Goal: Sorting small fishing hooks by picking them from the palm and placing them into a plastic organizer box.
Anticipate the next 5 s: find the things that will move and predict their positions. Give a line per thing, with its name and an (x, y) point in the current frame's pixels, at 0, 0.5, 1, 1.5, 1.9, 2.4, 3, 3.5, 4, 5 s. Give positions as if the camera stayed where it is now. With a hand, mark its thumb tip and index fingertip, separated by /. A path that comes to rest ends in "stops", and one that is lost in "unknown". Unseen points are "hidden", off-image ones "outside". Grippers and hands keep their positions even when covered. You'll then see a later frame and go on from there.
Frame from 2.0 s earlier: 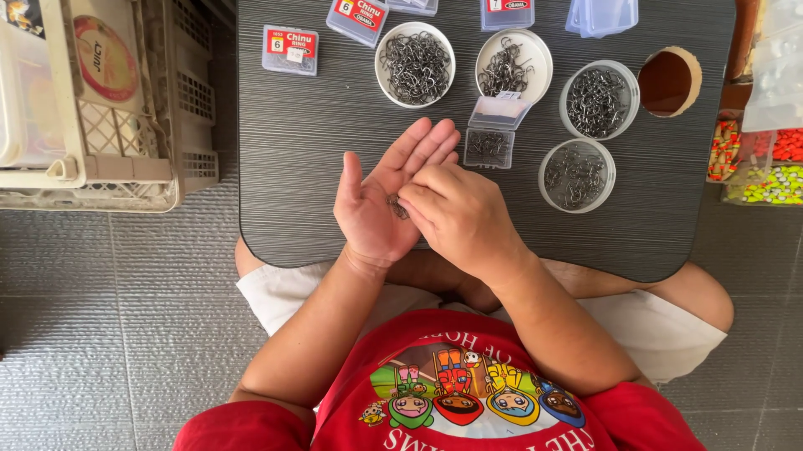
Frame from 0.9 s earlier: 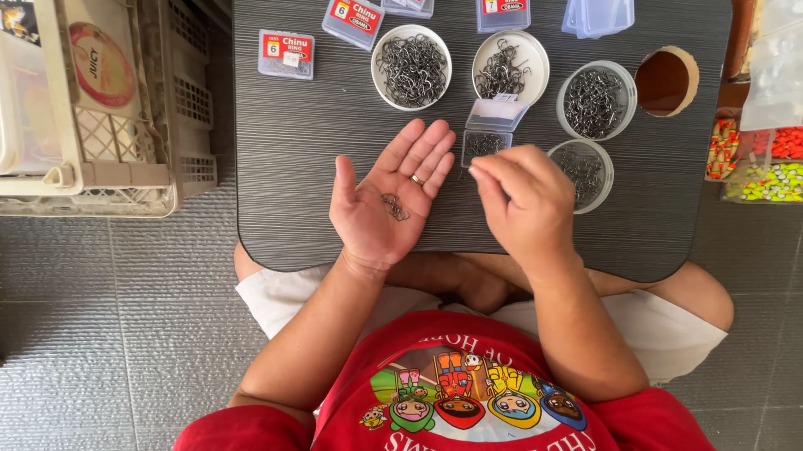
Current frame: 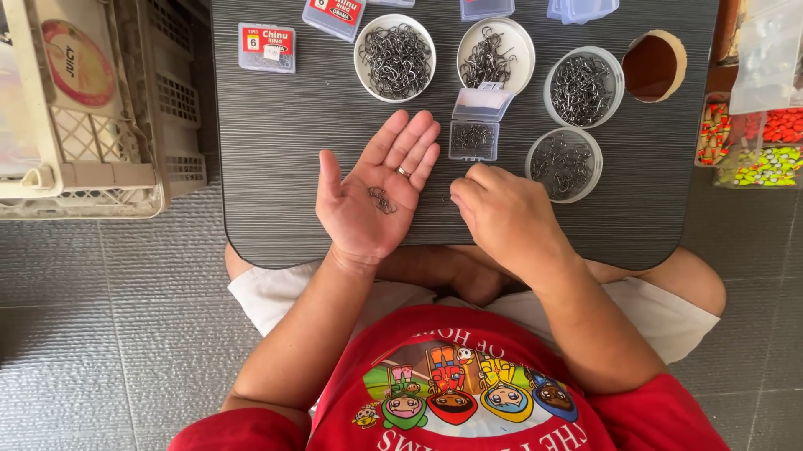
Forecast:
left hand: (315, 153)/(403, 112) (317, 153)/(406, 112) (310, 154)/(400, 110) (308, 154)/(397, 110) (308, 156)/(398, 113) (305, 158)/(396, 115) (313, 163)/(403, 119) (318, 157)/(408, 116) (296, 164)/(386, 116) (297, 164)/(390, 117)
right hand: (455, 193)/(454, 186) (510, 141)/(508, 139) (395, 190)/(393, 189) (376, 204)/(378, 198) (383, 202)/(384, 196) (461, 173)/(451, 172) (422, 196)/(416, 187) (387, 203)/(378, 183) (396, 194)/(393, 193) (483, 146)/(489, 134)

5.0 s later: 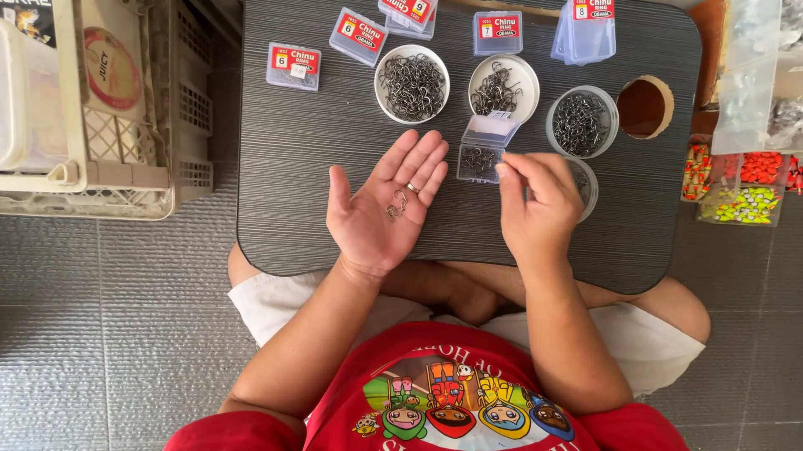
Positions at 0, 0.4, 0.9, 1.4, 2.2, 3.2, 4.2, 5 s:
right hand: (498, 164)/(504, 154) (408, 203)/(411, 193) (437, 187)/(433, 183) (509, 162)/(510, 155) (406, 204)/(404, 196) (518, 170)/(509, 160) (414, 204)/(410, 198) (496, 161)/(501, 154)

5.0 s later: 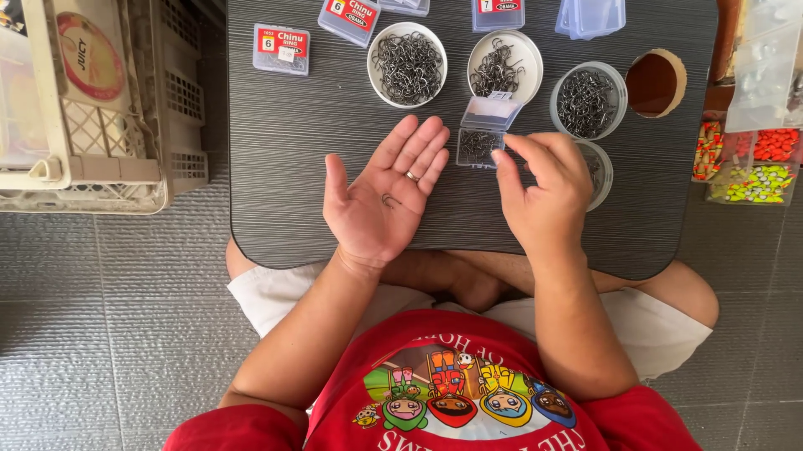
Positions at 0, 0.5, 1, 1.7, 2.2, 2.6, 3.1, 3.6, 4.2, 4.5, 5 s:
small bunch of dark fishing hooks: (389, 200) (388, 197) (390, 199) (405, 185) (407, 184) (404, 181) hidden hidden hidden hidden hidden
right hand: (499, 147)/(505, 139) (399, 204)/(403, 192) (398, 202)/(398, 191) (482, 169)/(481, 164) (470, 167)/(471, 162) (396, 194)/(410, 189) (400, 186)/(411, 186) (462, 176)/(455, 171) (498, 152)/(495, 146) (508, 154)/(515, 135) (581, 189)/(605, 154)

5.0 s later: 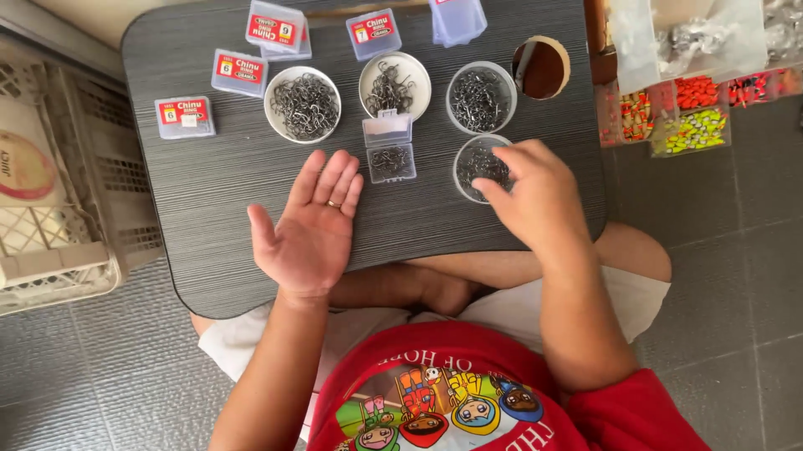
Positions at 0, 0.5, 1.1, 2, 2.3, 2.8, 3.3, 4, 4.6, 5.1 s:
larger clump of dark fishing hooks: (484, 168) (512, 158) (504, 163) (335, 227) stops
left hand: (246, 210)/(320, 153) (343, 219)/(417, 172) (402, 178)/(453, 147) (305, 199)/(349, 164) (298, 196)/(346, 161) (293, 195)/(346, 158) (293, 197)/(350, 160) (289, 199)/(346, 159) (289, 207)/(344, 161) (290, 207)/(346, 160)
right hand: (482, 183)/(495, 149) (510, 162)/(509, 151) (500, 168)/(504, 154) (353, 228)/(337, 233) (358, 222)/(348, 212) (359, 219)/(354, 217) (362, 210)/(354, 208) (396, 168)/(399, 155) (351, 220)/(361, 215) (352, 218)/(358, 214)

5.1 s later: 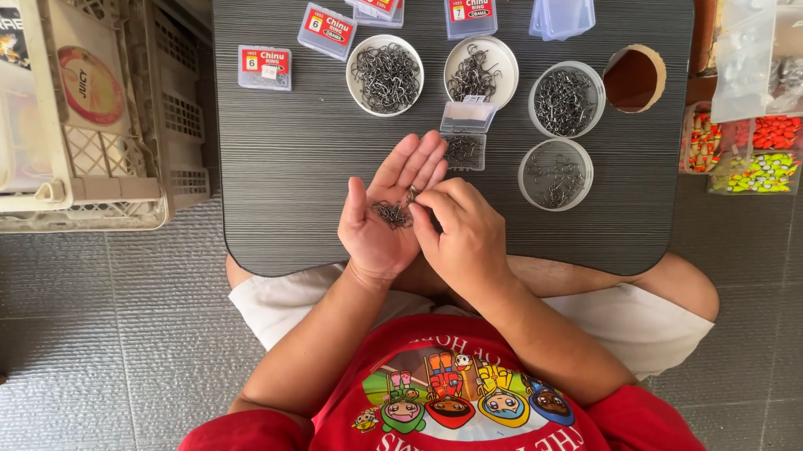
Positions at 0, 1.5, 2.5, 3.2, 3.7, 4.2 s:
small clear hinged plastic box: (464, 137) (467, 126) (474, 125) (466, 113) (456, 110) (429, 146)
larger clump of dark fishing hooks: (391, 214) (399, 210) (409, 228) (403, 213) (401, 212) (392, 220)
left hand: (345, 184)/(412, 138) (351, 168)/(423, 132) (367, 183)/(438, 148) (359, 168)/(429, 135) (357, 167)/(426, 135) (346, 180)/(414, 141)
right hand: (412, 204)/(419, 201) (470, 140)/(470, 138) (483, 147)/(480, 145) (465, 132)/(466, 131) (470, 136)/(461, 137) (492, 127)/(499, 95)

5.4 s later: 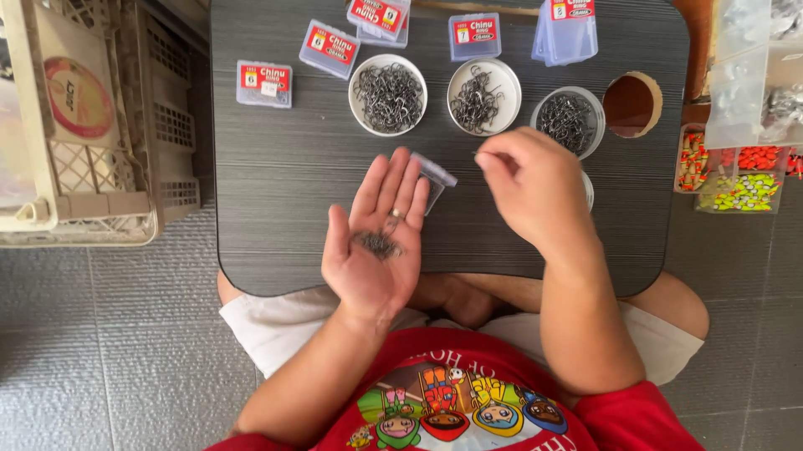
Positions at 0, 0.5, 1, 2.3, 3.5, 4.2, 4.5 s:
larger clump of dark fishing hooks: (378, 244) (337, 239) (351, 243) (377, 229) stops
left hand: (330, 202)/(382, 153) (285, 202)/(333, 152) (305, 209)/(355, 164) (304, 203)/(398, 152) (304, 201)/(400, 154) stops
right hand: (485, 163)/(481, 160) (424, 180)/(419, 175) (450, 199)/(452, 198) (394, 214)/(392, 210) (484, 176)/(480, 167) (397, 214)/(393, 213) (435, 207)/(431, 205)

